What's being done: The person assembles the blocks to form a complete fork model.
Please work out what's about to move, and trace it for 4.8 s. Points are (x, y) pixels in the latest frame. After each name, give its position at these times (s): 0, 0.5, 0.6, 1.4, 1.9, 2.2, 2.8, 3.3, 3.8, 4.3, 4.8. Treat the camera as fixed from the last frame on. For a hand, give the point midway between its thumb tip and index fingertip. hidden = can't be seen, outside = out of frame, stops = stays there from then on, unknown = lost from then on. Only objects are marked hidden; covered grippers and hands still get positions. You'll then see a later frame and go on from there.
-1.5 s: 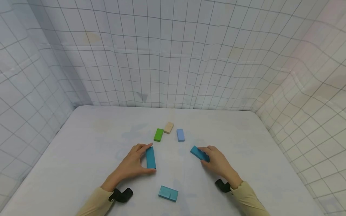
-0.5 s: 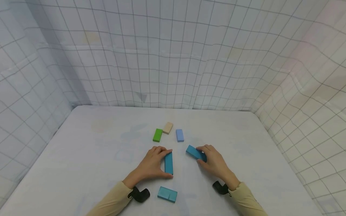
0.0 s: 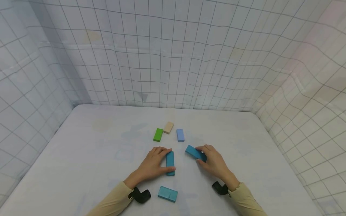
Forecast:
long teal block: (196, 154) (195, 154) (192, 154) (183, 148) (178, 147) (176, 147) (176, 147) (176, 147) (176, 148) (175, 147) (172, 148)
left hand: (168, 159) (167, 159) (167, 159) (165, 158) (165, 159) (165, 161) (164, 162) (164, 161) (170, 169) stops
right hand: (191, 155) (189, 155) (188, 155) (178, 149) (173, 148) (172, 147) (171, 148) (172, 149) (177, 150) (177, 149) (174, 149)

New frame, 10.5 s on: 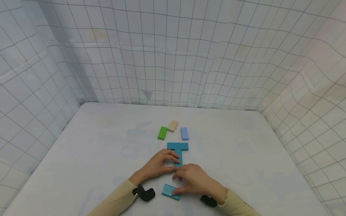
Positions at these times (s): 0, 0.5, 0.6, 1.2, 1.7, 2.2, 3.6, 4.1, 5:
shorter turquoise block: (171, 192) (172, 192) (172, 191) (180, 189) (190, 188) (195, 180) (195, 176) (193, 178) (189, 182)
right hand: (168, 187) (166, 191) (166, 192) (175, 190) (185, 187) (188, 178) (190, 176) (187, 179) (184, 185)

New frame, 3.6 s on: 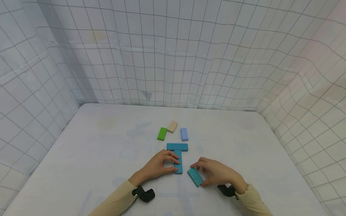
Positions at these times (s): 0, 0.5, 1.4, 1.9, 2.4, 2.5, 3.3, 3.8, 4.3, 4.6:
shorter turquoise block: (195, 177) (193, 179) (189, 183) (186, 185) (183, 186) (182, 186) (180, 184) stops
right hand: (190, 176) (187, 179) (184, 185) (182, 188) (179, 188) (178, 189) (175, 187) stops

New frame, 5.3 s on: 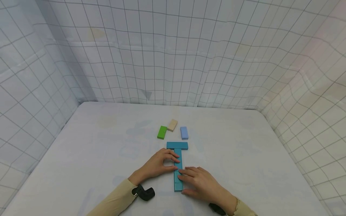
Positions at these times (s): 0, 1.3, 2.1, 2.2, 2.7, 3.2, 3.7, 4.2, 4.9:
left hand: (173, 165) (173, 173) stops
right hand: (174, 185) (174, 184) (174, 185) (174, 185) (176, 184) (179, 159) (180, 137) (178, 132) (177, 132)

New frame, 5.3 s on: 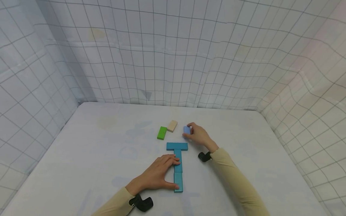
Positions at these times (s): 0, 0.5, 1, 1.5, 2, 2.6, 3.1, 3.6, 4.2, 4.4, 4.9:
right hand: (180, 130) (182, 131) (184, 132) (185, 133) (185, 135) (183, 137) stops

